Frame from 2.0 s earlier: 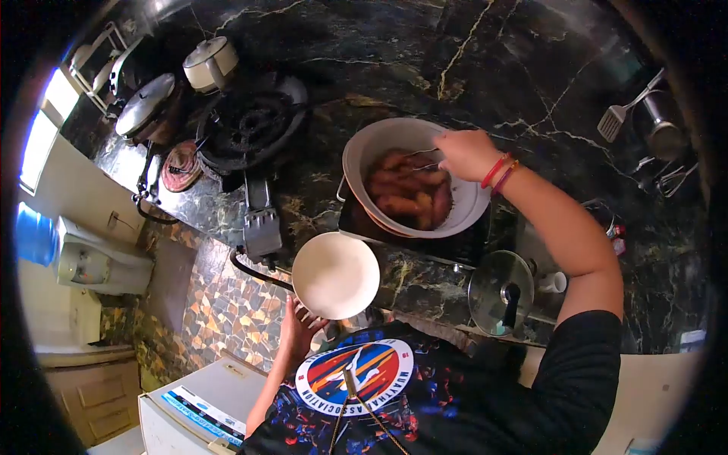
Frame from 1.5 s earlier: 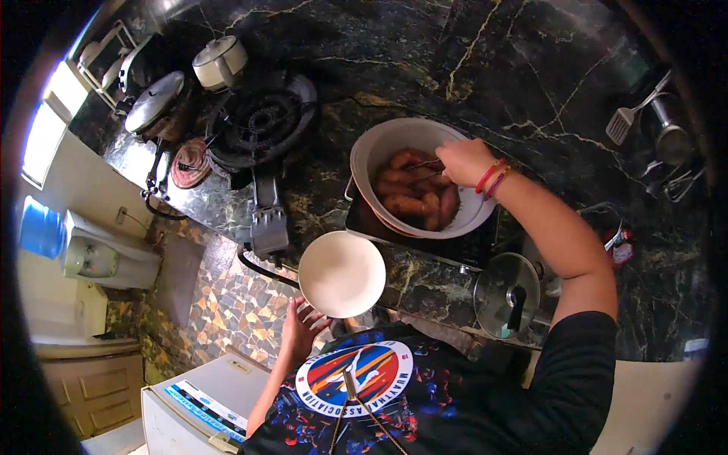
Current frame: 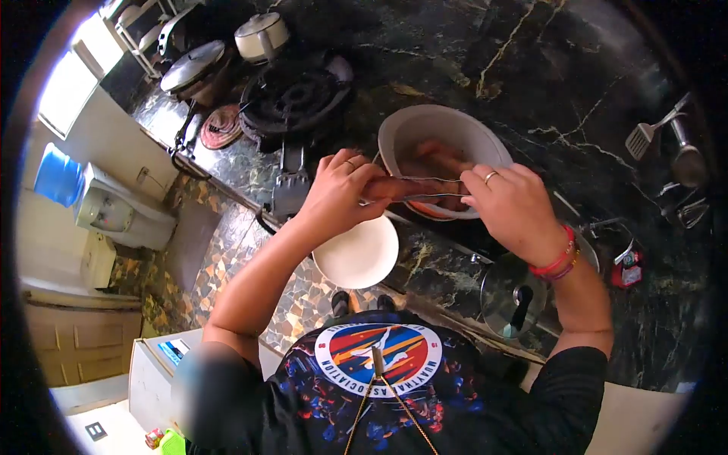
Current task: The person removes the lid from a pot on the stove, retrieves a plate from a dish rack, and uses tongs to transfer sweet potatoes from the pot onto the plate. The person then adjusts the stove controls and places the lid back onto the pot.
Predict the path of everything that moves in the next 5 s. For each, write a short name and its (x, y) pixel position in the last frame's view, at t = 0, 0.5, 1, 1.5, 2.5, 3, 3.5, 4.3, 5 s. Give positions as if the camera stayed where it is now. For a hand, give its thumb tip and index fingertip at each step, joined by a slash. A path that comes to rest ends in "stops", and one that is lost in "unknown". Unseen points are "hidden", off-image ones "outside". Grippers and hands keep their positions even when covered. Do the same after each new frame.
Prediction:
metal tongs: (435, 188) (363, 245) (481, 155) (471, 160) (361, 223) (468, 136) (457, 142) (387, 246) (498, 153)
long reddish sweet potato: (395, 188) (346, 251) (354, 250) stops
slender tan sweet potato: hidden hidden (452, 162) (452, 159) (349, 227) (341, 228) stops
curved pink sweet potato: hidden hidden (438, 146) (438, 146) (438, 146) (438, 146) (434, 145) (342, 252) (364, 264)
left hand: (382, 202)/(380, 174) (340, 272)/(332, 245) (315, 270)/(301, 251) (311, 261)/(301, 242) (330, 238)/(331, 225) (327, 249)/(322, 217) (308, 263)/(295, 231) (320, 269)/(312, 251) (317, 272)/(314, 260)
right hand: (470, 202)/(476, 186) (386, 244)/(386, 237) (502, 164)/(506, 153) (490, 162)/(491, 161) (391, 224)/(390, 217) (488, 148)/(492, 135) (476, 144)/(479, 142) (419, 249)/(424, 239) (536, 162)/(531, 138)

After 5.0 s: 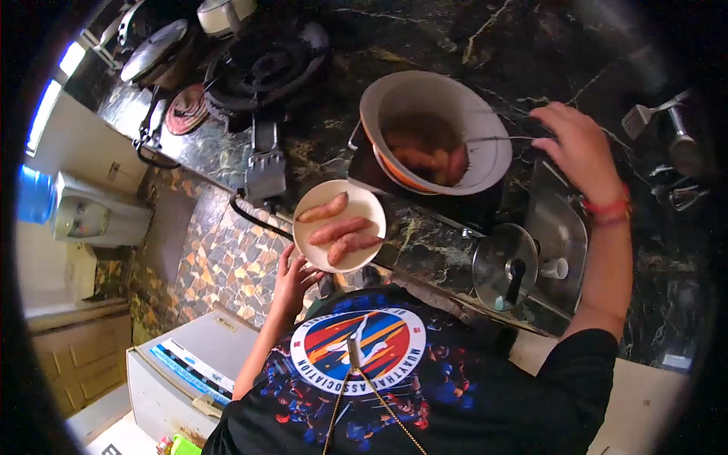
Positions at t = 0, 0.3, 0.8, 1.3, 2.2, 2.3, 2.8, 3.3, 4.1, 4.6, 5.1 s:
metal tongs: (500, 127) (479, 144) (481, 139) (415, 174) (469, 153) (467, 154) (475, 127) (463, 97) (453, 104) (447, 110) (436, 127)
short purple-red sweet potato: (457, 163) (459, 163) (456, 157) (369, 186) (348, 223) stops
small orange-brown sweet potato: (440, 165) (440, 165) (440, 165) (441, 166) (441, 168) (442, 170) (456, 136) (423, 104) (320, 210) (326, 204) (326, 204)
right hand: (542, 140)/(538, 114) (499, 130)/(495, 130) (499, 124)/(498, 121) (464, 171)/(463, 156) (487, 148)/(501, 146) (478, 149)/(494, 148) (499, 124)/(501, 123) (491, 103)/(494, 97) (327, 196)/(331, 191) (477, 115)/(486, 104) (450, 129)/(457, 127)

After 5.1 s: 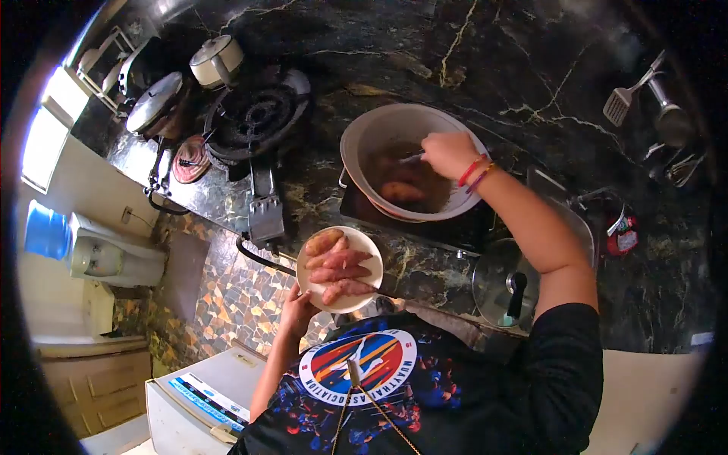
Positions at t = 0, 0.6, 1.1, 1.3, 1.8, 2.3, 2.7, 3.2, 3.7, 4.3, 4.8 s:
metal tongs: (414, 157) (427, 154) (414, 157) (369, 213) (340, 262) (430, 198) (430, 180) (439, 136) (429, 146) (507, 121) (587, 208)
tapered red sweet potato: (400, 168) (404, 159) (375, 152) (328, 218) (330, 264) (343, 275) stops
plump orange-red sweet potato: (402, 192) (402, 192) (402, 192) (402, 192) (402, 192) (402, 192) (402, 188) (411, 151) (408, 147) (416, 165) (416, 165)
left hand: (309, 291)/(307, 276) (310, 290)/(310, 276) (281, 280)/(276, 270) (306, 260)/(289, 226) (325, 276)/(315, 260) (328, 291)/(318, 270) (323, 296)/(306, 270) (313, 293)/(297, 271) (311, 292)/(297, 273) (283, 226)/(272, 209) (239, 119)/(241, 119)
right hand: (427, 156)/(434, 153) (440, 159)/(447, 151) (448, 165)/(452, 152) (406, 221)/(404, 199) (377, 266)/(372, 250) (448, 210)/(453, 184) (453, 186)/(450, 169) (465, 148)/(473, 137) (447, 151)/(453, 148) (534, 160)/(532, 147) (593, 247)/(584, 234)

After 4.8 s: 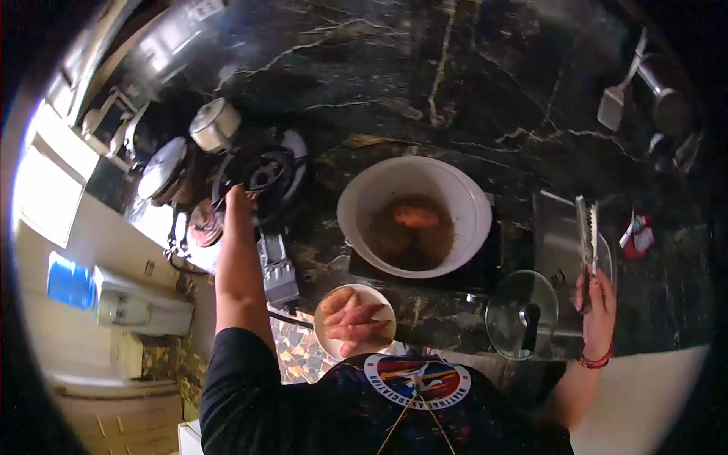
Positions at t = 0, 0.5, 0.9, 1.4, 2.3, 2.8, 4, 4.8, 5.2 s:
metal tongs: (588, 239) (583, 247) (593, 263) (615, 290) (588, 284) (587, 299) (575, 285) (577, 280) (414, 313)
plump orange-red sweet potato: (415, 216) (415, 216) (415, 216) (415, 216) (415, 216) (424, 215) (413, 214) (437, 228) (437, 228)
black power plug: hidden (251, 78) outside outside hidden hidden hidden hidden hidden
small metal fork: (223, 196) hidden hidden hidden hidden (429, 191) (403, 218) (284, 249) (283, 260)
left hand: (244, 184)/(246, 183) (248, 81)/(257, 82) outside outside (427, 215)/(416, 201) (421, 195)/(409, 189) (391, 218)/(385, 209) (315, 248)/(314, 261) (418, 352)/(420, 321)
right hand: (597, 280)/(587, 266) (590, 286)/(582, 274) (599, 299)/(594, 288) (614, 327)/(609, 318) (594, 322)/(590, 308) (590, 335)/(585, 324) (581, 326)/(578, 309) (578, 320)/(584, 301) (440, 353)/(440, 327)

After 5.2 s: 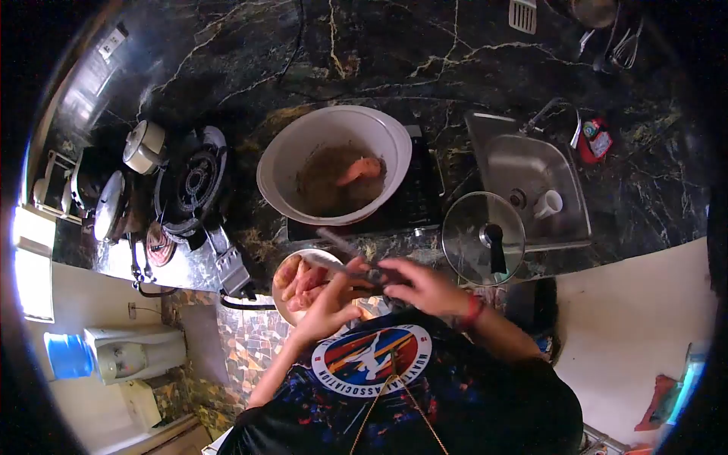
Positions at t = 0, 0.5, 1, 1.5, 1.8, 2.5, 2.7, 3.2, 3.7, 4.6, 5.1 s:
metal tongs: (347, 257) (310, 272) (293, 274) (291, 270) (295, 271) (298, 274) (293, 278) (292, 280) (257, 303) (247, 315) (250, 313)
left hand: (362, 297)/(357, 264) (310, 276)/(315, 262) (298, 279)/(298, 263) (290, 271)/(300, 261) (296, 273)/(302, 263) (300, 278)/(303, 264) (296, 280)/(299, 265) (293, 279)/(299, 265) (248, 297)/(264, 290) (238, 313)/(251, 306) (242, 309)/(254, 303)
right hand: (389, 294)/(381, 266) (442, 227)/(427, 204) (439, 201)/(429, 188) (428, 235)/(414, 243) (428, 232)/(413, 236) (414, 237)/(417, 210) (422, 244)/(422, 217) (420, 244)/(416, 221) (422, 244)/(420, 249) (426, 234)/(419, 237) (427, 233)/(419, 236)

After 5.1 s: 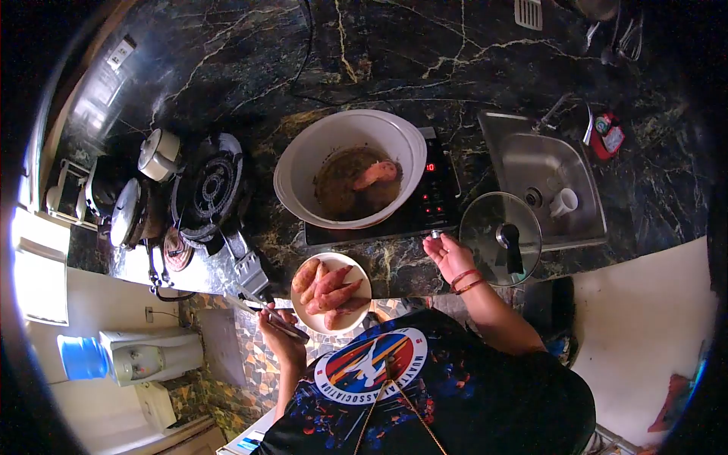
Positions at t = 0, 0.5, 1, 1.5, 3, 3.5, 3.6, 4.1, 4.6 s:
metal tongs: (268, 316) (264, 318) (268, 315) (266, 313) (296, 273) (380, 166) (380, 165) (356, 157) (344, 130)
plump orange-red sweet potato: (375, 174) (375, 174) (375, 174) (375, 174) (375, 174) (369, 176) (369, 177) (339, 175) (329, 182)
left hand: (261, 312)/(273, 306) (253, 315)/(267, 308) (256, 310)/(271, 302) (256, 310)/(270, 303) (327, 283)/(319, 263) (275, 324)/(267, 309) (274, 326)/(264, 312) (270, 330)/(262, 317) (269, 329)/(265, 318)
right hand: (444, 235)/(436, 237) (482, 231)/(487, 224) (443, 234)/(439, 237) (442, 234)/(439, 236) (340, 301)/(326, 266) (401, 156)/(390, 150) (395, 154)/(390, 149) (371, 154)/(377, 143) (372, 131)/(377, 115)

